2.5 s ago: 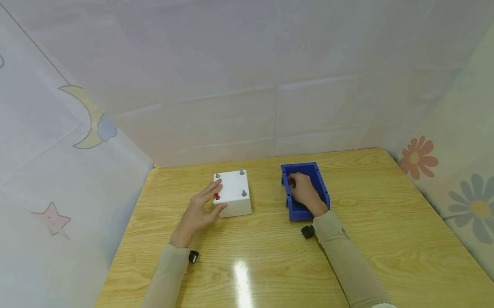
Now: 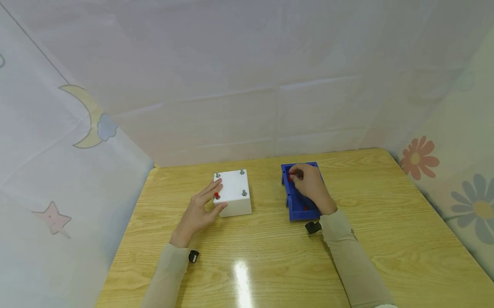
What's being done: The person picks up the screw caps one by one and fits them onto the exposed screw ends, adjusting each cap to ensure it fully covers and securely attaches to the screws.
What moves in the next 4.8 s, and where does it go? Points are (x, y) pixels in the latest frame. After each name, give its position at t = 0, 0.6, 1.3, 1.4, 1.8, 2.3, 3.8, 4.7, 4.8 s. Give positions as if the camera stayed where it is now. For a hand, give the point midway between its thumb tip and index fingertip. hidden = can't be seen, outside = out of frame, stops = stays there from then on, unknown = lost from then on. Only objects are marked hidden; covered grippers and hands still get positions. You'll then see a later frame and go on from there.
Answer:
red screw cap: (291, 175) (288, 166) (282, 166) (282, 166) (278, 167) (274, 170) (265, 175) (258, 178) (257, 178)
right hand: (295, 175) (292, 166) (286, 166) (285, 166) (282, 168) (277, 171) (269, 177) (261, 180) (261, 181)

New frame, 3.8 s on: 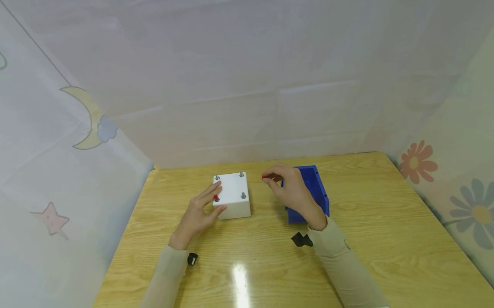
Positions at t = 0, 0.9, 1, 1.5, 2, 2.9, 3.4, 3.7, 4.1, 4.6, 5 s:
red screw cap: (263, 178) (256, 181) (255, 180) (254, 182) (253, 183) (249, 185) (248, 186) (247, 187) stops
right hand: (267, 180) (260, 183) (259, 184) (258, 184) (257, 185) (254, 186) (253, 187) (251, 188) stops

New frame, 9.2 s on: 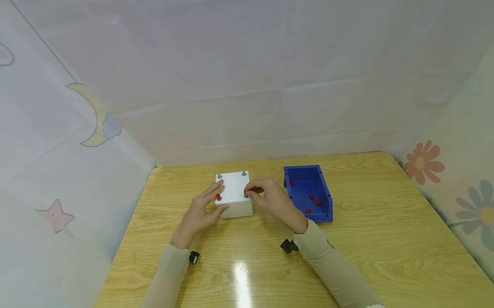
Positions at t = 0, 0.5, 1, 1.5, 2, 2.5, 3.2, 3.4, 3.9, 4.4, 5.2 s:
right hand: (251, 193) (250, 195) (250, 195) (251, 195) (262, 191) (274, 185) (287, 181) (290, 179) (297, 179) (303, 184) (304, 194)

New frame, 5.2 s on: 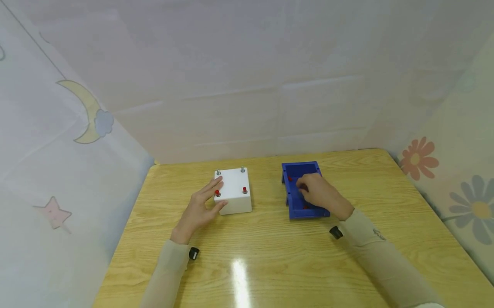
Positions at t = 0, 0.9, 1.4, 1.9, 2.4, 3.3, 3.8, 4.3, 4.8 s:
red screw cap: (306, 205) hidden hidden hidden hidden (301, 189) (294, 182) (291, 181) (288, 178)
right hand: (303, 191) (305, 204) (308, 204) (307, 203) (307, 200) (305, 191) (301, 184) (297, 183) (292, 180)

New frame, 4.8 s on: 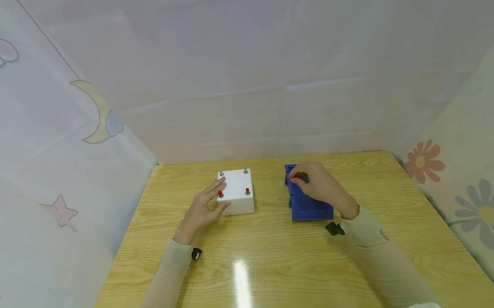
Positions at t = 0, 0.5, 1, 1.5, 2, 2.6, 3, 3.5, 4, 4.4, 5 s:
red screw cap: (291, 179) (288, 178) (284, 177) (281, 176) (276, 175) (273, 173) (270, 173) (266, 172) (263, 168) (259, 165) (253, 163)
right hand: (296, 182) (292, 180) (289, 179) (286, 178) (281, 176) (277, 175) (275, 175) (271, 174) (266, 169) (263, 166) (257, 163)

